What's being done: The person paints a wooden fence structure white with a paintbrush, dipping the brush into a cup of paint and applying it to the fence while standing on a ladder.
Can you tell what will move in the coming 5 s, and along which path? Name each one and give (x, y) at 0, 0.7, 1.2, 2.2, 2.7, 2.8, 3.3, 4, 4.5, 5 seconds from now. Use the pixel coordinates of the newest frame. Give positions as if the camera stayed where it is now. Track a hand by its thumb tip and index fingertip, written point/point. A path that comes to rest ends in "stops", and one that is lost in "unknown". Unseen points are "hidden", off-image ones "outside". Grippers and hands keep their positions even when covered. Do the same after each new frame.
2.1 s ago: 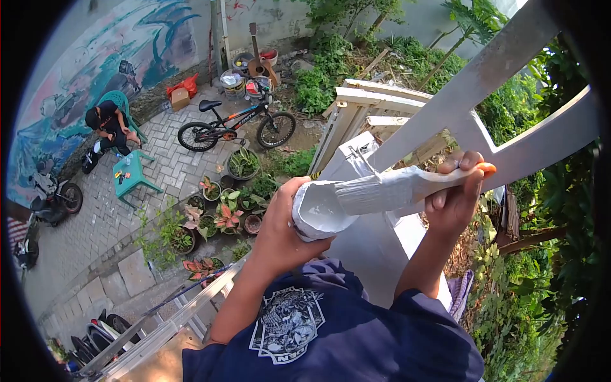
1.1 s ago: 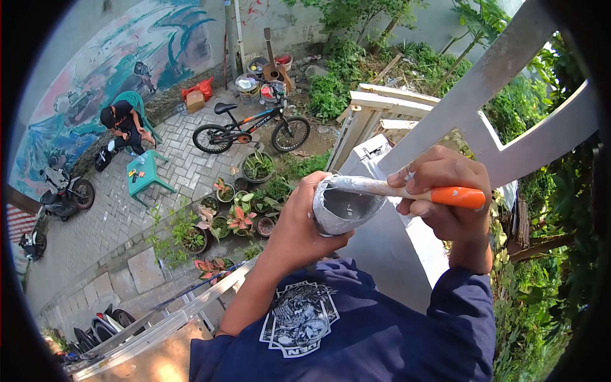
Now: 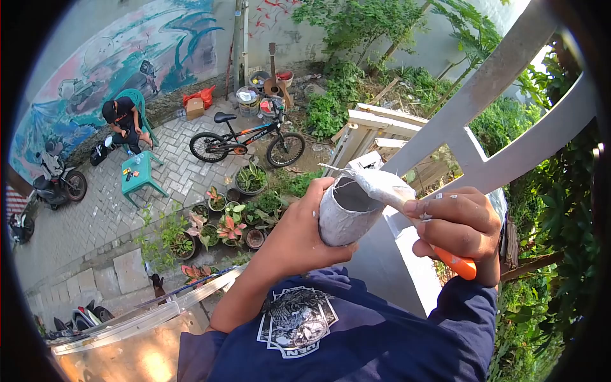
paint-covered plastic cup: (347, 212) (354, 211) (358, 214) (338, 206) (326, 198) (326, 197) stops
orange-handled paintbrush: (411, 208) (419, 205) (439, 194) (524, 17) (446, 107) (474, 81) hidden (498, 57) hidden (446, 106)
left hand: (355, 244)/(339, 180) (355, 247)/(344, 183) (359, 249)/(347, 188) (344, 238)/(332, 185) (334, 228)/(317, 177) (334, 227)/(316, 176) (331, 225)/(312, 172) (327, 223)/(309, 172) (328, 225)/(311, 174) (330, 227)/(315, 171)
right hand: (405, 248)/(421, 232) (413, 234)/(433, 215) (468, 204)/(472, 187) (512, 12)/(519, 10) (437, 103)/(446, 101) (468, 72)/(476, 73) unknown

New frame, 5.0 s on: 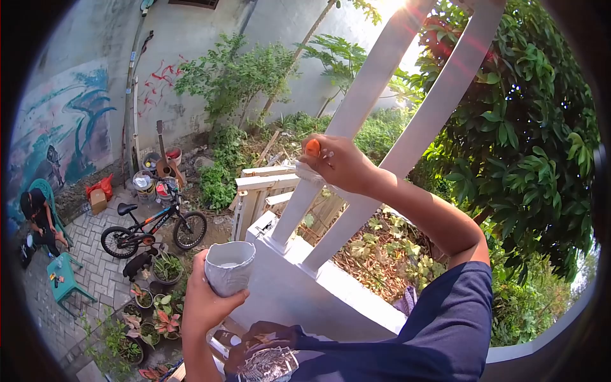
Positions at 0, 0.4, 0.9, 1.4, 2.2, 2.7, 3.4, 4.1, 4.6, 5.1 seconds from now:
paint-covered plastic cup: (229, 267) (242, 271) (235, 270) (246, 273) (253, 276) (249, 274) (234, 270) stops
orange-handled paintbrush: (309, 159) (405, 18) (340, 123) (279, 213) (271, 221) (273, 225) (276, 231) (328, 156) (328, 173) (328, 189)
left hand: (247, 293)/(216, 250) (258, 297)/(228, 256) (253, 294)/(224, 253) (261, 296)/(234, 256) (267, 299)/(242, 260) (262, 298)/(235, 257) (250, 293)/(222, 251) (257, 297)/(229, 255) stops
right hand: (303, 158)/(309, 151) outside (340, 131)/(339, 120) (269, 225)/(265, 217) (259, 229)/(262, 225) (368, 57)/(377, 52) (270, 246)/(268, 238) (322, 151)/(327, 148) (411, 26)/(418, 21) (320, 209)/(322, 202)

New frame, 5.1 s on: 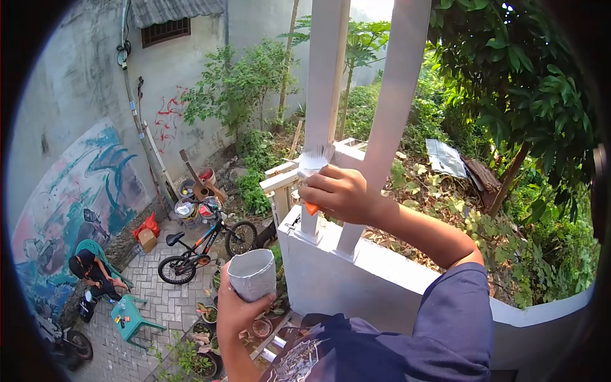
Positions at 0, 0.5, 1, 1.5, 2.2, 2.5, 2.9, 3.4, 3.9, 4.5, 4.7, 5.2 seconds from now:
paint-covered plastic cup: (253, 274) (267, 277) (283, 280) (283, 281) (291, 283) (289, 283) (296, 285) (301, 286) (306, 287) stops
orange-handled paintbrush: (312, 178) (411, 78) (378, 31) (354, 147) (320, 151) (410, 13) (353, 88) (374, 51) (378, 39) (369, 92) (360, 142) (367, 143)
left hand: (273, 296)/(242, 263) (287, 299)/(256, 265) (303, 304)/(274, 266) (304, 304)/(274, 266) (308, 306)/(281, 268) (308, 306)/(278, 267) (314, 308)/(287, 268) (318, 309)/(290, 268) (321, 311)/(295, 270) unknown
right hand: (309, 199)/(307, 192) (406, 89)/(421, 80) (375, 30)/(381, 30) (362, 144)/(365, 144) (319, 143)/(326, 140) (399, 19)/(413, 18) (352, 87)/(360, 84) (369, 47)/(374, 47) (377, 37)/(382, 38) (373, 99)/(376, 97) (361, 136)/(363, 136) (368, 135)/(370, 136)

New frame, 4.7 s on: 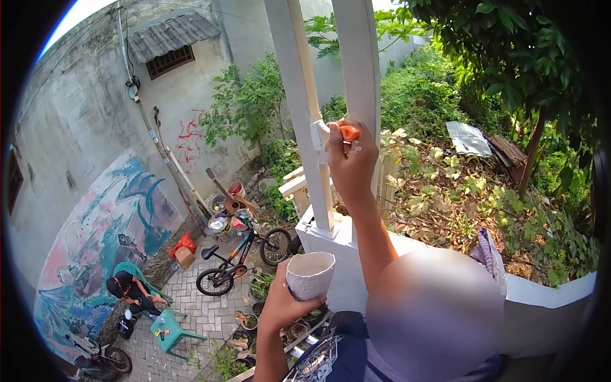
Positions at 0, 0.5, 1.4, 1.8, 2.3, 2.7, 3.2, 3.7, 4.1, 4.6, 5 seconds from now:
paint-covered plastic cup: (309, 275) (312, 276) (311, 276) (305, 275) (295, 274) (294, 273) (287, 272) stops
orange-handled paintbrush: (333, 133) (342, 132) (352, 126) (347, 134) (355, 125) (351, 129) (349, 124) (321, 143) (311, 128) (322, 133) (317, 128)
left hand: (324, 298)/(300, 261) (327, 301)/(302, 262) (326, 300)/(302, 261) (321, 298)/(297, 261) (314, 295)/(290, 260) (311, 295)/(288, 260) (305, 294)/(281, 260) stops
right hand: (333, 127)/(336, 126) (340, 125)/(344, 125) (356, 122)/(357, 120) (350, 132)/(352, 130) (364, 128)/(363, 126) (362, 128)/(361, 128) (348, 131)/(350, 126) (309, 161)/(311, 155) (295, 150)/(297, 142) (308, 153)/(311, 143) (306, 156)/(299, 145)

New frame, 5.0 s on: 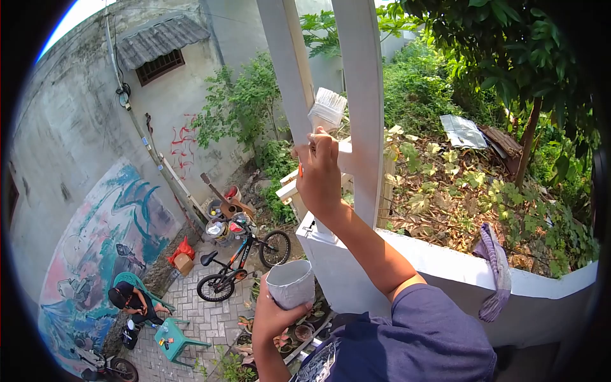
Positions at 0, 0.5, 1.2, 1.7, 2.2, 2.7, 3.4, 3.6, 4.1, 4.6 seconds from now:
orange-handled paintbrush: (317, 132) (335, 131) (325, 164) (329, 174) (335, 176) (313, 209) (343, 142) (351, 131) (341, 136) (339, 130)
right hand: (306, 162)/(299, 151) (320, 156)/(321, 153) (321, 184)/(323, 184) (329, 195)/(330, 195) (336, 198)/(337, 196) (317, 228)/(319, 227) (349, 139)/(353, 137) (359, 123)/(365, 123) (345, 129)/(348, 125) (340, 127)/(342, 121)

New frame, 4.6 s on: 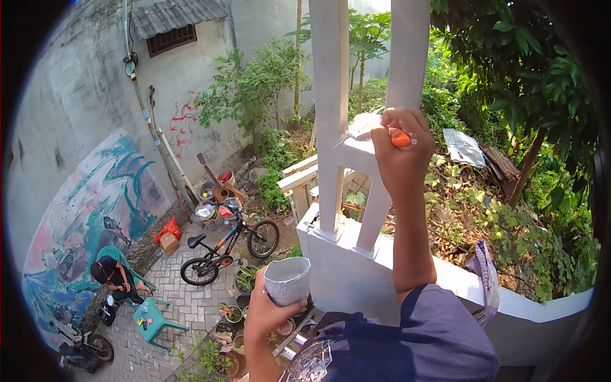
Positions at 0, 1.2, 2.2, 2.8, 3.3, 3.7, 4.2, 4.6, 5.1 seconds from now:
orange-handled paintbrush: (378, 129) (363, 141) (359, 103) (371, 95) (361, 198) (345, 206) (312, 5) outside outside
right hand: (380, 127)/(384, 121) (365, 136)/(366, 130) (368, 116)/(368, 110) (390, 114)/(385, 107) (376, 204)/(376, 199) (358, 212)/(351, 197) outside unknown

